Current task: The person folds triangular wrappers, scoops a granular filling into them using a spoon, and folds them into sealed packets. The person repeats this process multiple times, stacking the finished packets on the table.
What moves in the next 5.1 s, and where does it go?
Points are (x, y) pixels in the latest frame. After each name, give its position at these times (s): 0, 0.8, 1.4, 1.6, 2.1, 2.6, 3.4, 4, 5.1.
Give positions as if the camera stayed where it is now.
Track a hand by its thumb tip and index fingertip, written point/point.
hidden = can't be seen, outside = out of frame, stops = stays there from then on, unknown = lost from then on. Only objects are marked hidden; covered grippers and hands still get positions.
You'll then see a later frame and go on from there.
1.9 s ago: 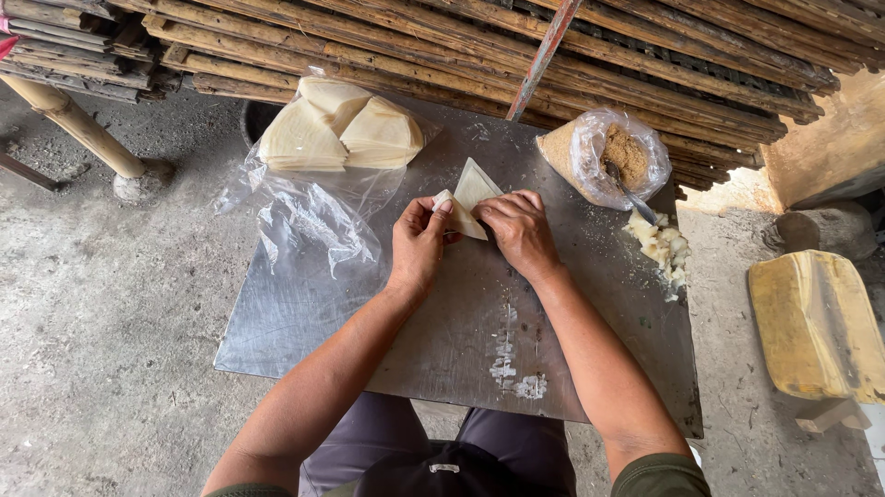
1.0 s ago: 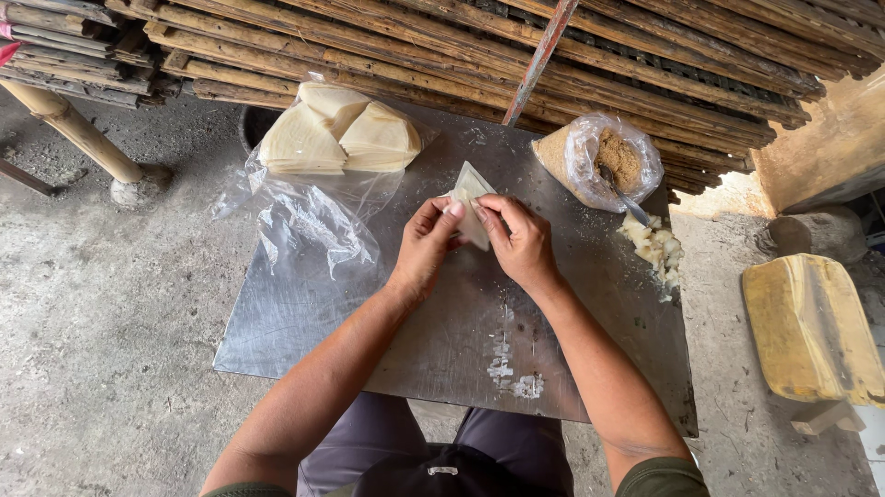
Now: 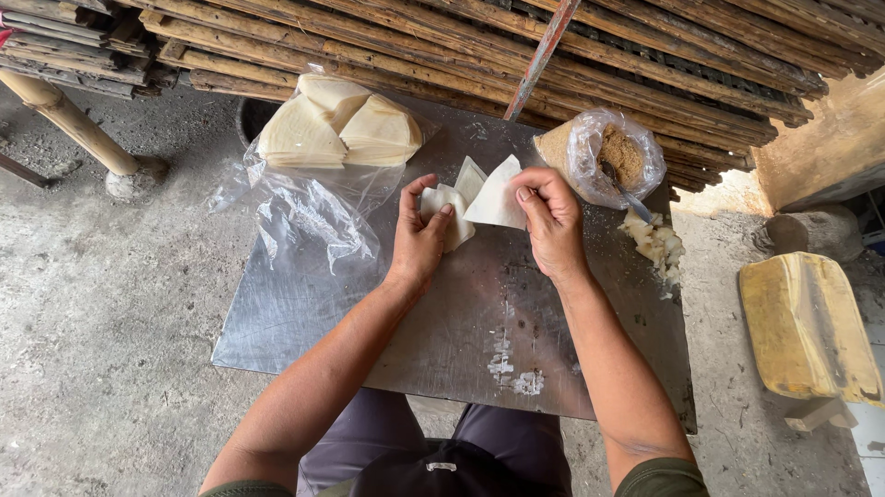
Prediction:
thin stack of triangular wrappers: (448, 214) (427, 202) stops
pale triangular wrapper: (498, 197) (529, 189) (474, 198) (470, 199) (470, 200) (470, 205) (470, 202) (469, 202) (520, 186)
left hand: (449, 208)/(431, 181) (423, 195)/(407, 176) (418, 194)/(403, 177) (419, 194)/(404, 178) stops
right hand: (519, 190)/(518, 180) (543, 187)/(546, 178) (484, 212)/(480, 207) (487, 213)/(482, 207) (482, 219)/(476, 214) (491, 212)/(487, 207) (474, 226)/(474, 222) (476, 225)/(478, 224) (517, 192)/(517, 181)

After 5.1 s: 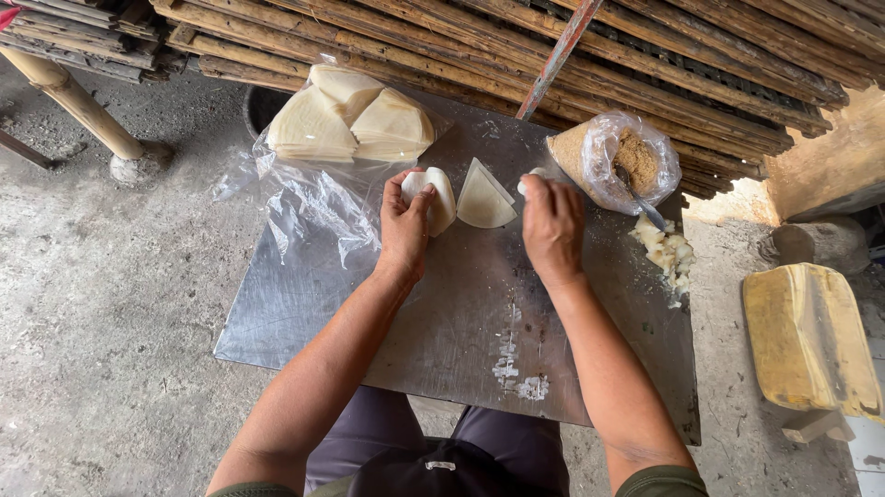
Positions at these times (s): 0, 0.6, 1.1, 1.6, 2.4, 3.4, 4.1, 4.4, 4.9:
thin stack of triangular wrappers: (433, 197) (433, 197) (433, 198) (433, 197) (433, 196) (433, 195) (446, 199) (461, 204) (477, 186)
pale triangular wrapper: (532, 182) (481, 196) (481, 197) (477, 202) stops
left hand: (430, 188)/(420, 172) (429, 188)/(420, 172) (429, 188)/(421, 172) (428, 187)/(420, 171) (429, 186)/(420, 170) (430, 186)/(421, 170) (439, 189)/(435, 175) (419, 177)/(456, 184) (462, 196)/(483, 190)
right hand: (529, 188)/(529, 176) (480, 227)/(476, 216) (480, 227)/(476, 221) (487, 221)/(481, 199) (498, 218)/(515, 213) (500, 227)/(513, 229) (487, 212)/(505, 200) (452, 251)/(476, 202) (476, 224)/(497, 186)

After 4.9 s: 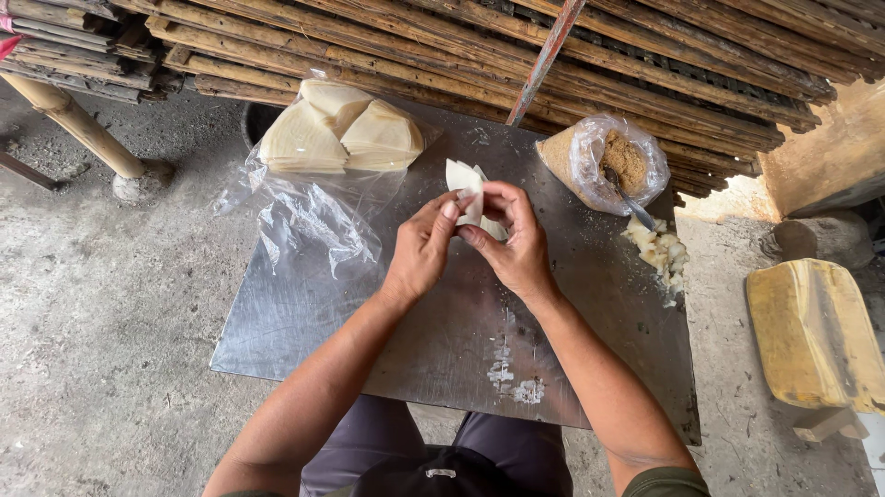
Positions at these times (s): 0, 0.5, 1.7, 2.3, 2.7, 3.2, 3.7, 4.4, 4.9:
thin stack of triangular wrappers: (465, 193) (429, 210) (438, 247) (441, 236) (434, 234) (477, 264) (447, 248) (434, 231) (432, 231)
pale triangular wrapper: hidden (488, 207) (460, 202) (503, 207) (502, 204) (484, 213) (484, 205) (471, 210) (465, 212)
left hand: (450, 203)/(471, 197) (427, 187)/(413, 189) (434, 194)/(444, 204) (432, 189)/(450, 204) (423, 184)/(440, 202) (465, 217)/(479, 225) (454, 203)/(455, 216) (434, 197)/(435, 192) (432, 200)/(431, 193)
right hand: (465, 231)/(483, 192) (502, 200)/(510, 178) (498, 214)/(478, 199) (514, 196)/(510, 190) (516, 193)/(513, 187) (509, 203)/(505, 201) (514, 196)/(511, 190) (480, 221)/(476, 217) (464, 241)/(460, 234)

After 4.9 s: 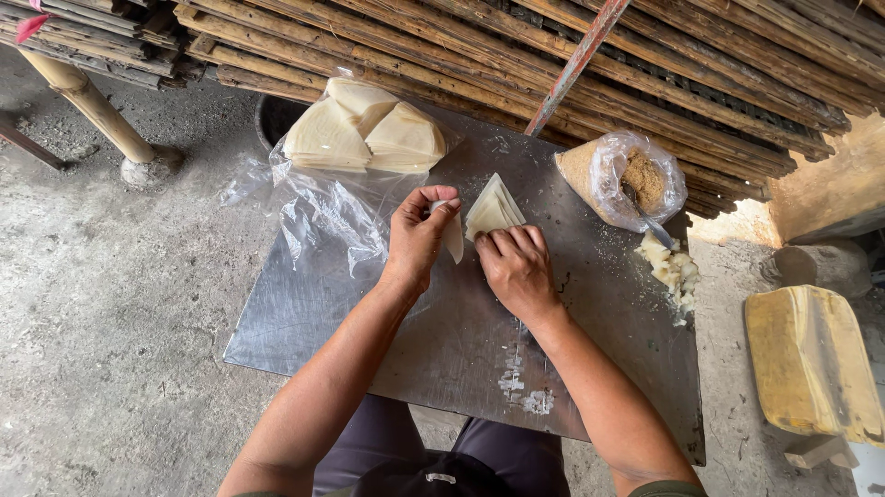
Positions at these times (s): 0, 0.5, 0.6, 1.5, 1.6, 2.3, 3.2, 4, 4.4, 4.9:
thin stack of triangular wrappers: (452, 233) (453, 236) (453, 235) (493, 241) (492, 250) (497, 242) (488, 241) stops
left hand: (454, 203)/(454, 195) (455, 203)/(456, 197) (455, 203)/(457, 196) (466, 206)/(476, 199) (463, 202)/(474, 200) (489, 236)/(480, 226) (474, 242)/(468, 231) (468, 249)/(483, 235) stops
right hand: (484, 246)/(480, 238) (474, 257)/(480, 242) (476, 255)/(484, 240) (523, 223)/(519, 217) (522, 234)/(518, 234) (504, 233)/(505, 212) (497, 237)/(506, 221) (497, 243)/(498, 232) (517, 247)/(503, 232) (698, 323)/(682, 294)

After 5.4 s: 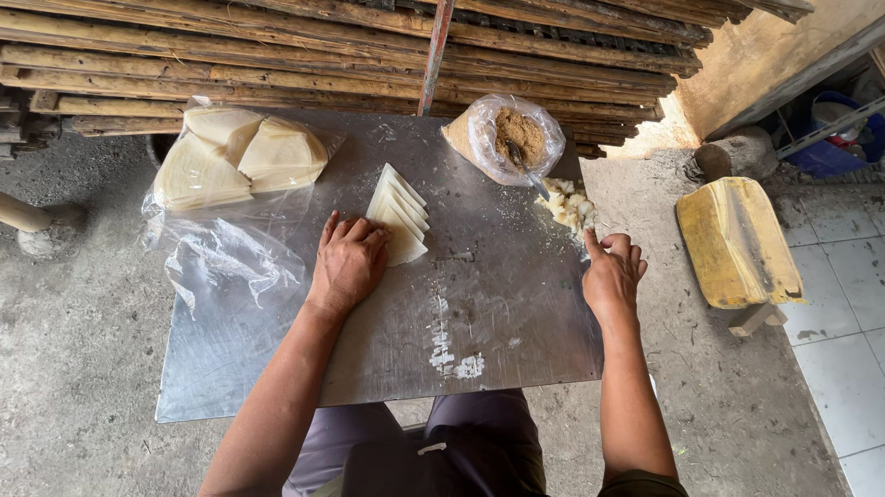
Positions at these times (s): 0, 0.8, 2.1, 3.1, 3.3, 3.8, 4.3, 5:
right hand: (596, 267)/(586, 232) (599, 266)/(579, 237) (414, 221)/(389, 213) (437, 209)/(399, 198) (432, 220)/(390, 218) (434, 189)/(385, 193) (454, 185)/(414, 170) (613, 268)/(594, 236)

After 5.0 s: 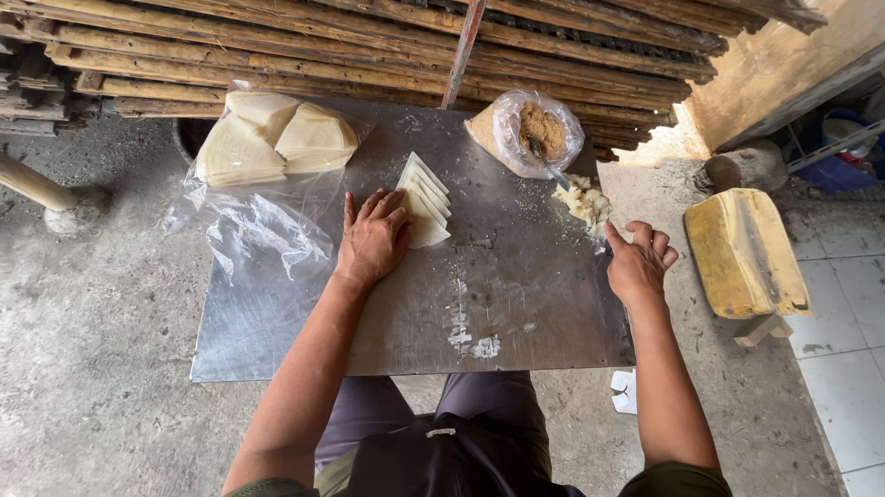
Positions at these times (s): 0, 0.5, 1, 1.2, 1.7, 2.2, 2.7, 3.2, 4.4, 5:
right hand: (625, 261)/(607, 229) (614, 248)/(600, 235) (629, 261)/(597, 247) (583, 246)/(554, 233) (444, 192)/(410, 173) (447, 174)/(419, 161) (452, 190)/(414, 179) (445, 174)/(413, 165) (450, 163)/(435, 153) (468, 178)/(424, 172)

